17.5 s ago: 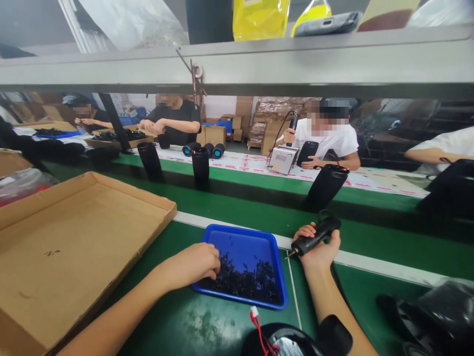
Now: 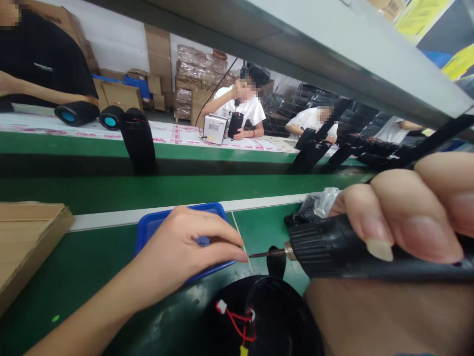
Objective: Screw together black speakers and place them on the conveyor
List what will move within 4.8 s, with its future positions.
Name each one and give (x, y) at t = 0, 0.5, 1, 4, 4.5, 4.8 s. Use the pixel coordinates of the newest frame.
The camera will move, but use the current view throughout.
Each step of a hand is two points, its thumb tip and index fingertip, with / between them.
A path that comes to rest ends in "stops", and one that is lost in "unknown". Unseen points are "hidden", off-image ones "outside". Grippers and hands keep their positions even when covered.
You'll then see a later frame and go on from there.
black cylindrical speaker: (259, 321) (259, 321) (260, 351) hidden (242, 134) (242, 134)
left hand: (243, 247)/(242, 254) (260, 259)/(260, 271) outside/(295, 278) unknown

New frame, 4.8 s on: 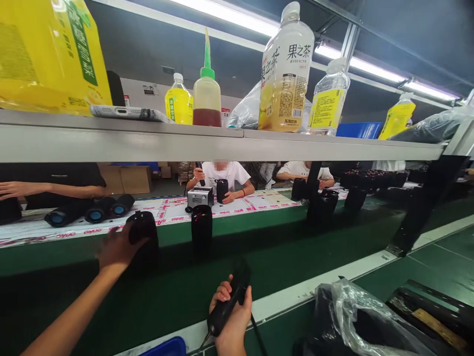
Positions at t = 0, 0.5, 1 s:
left hand: (145, 228)/(132, 220) (148, 223)/(142, 221) (152, 223)/(145, 218)

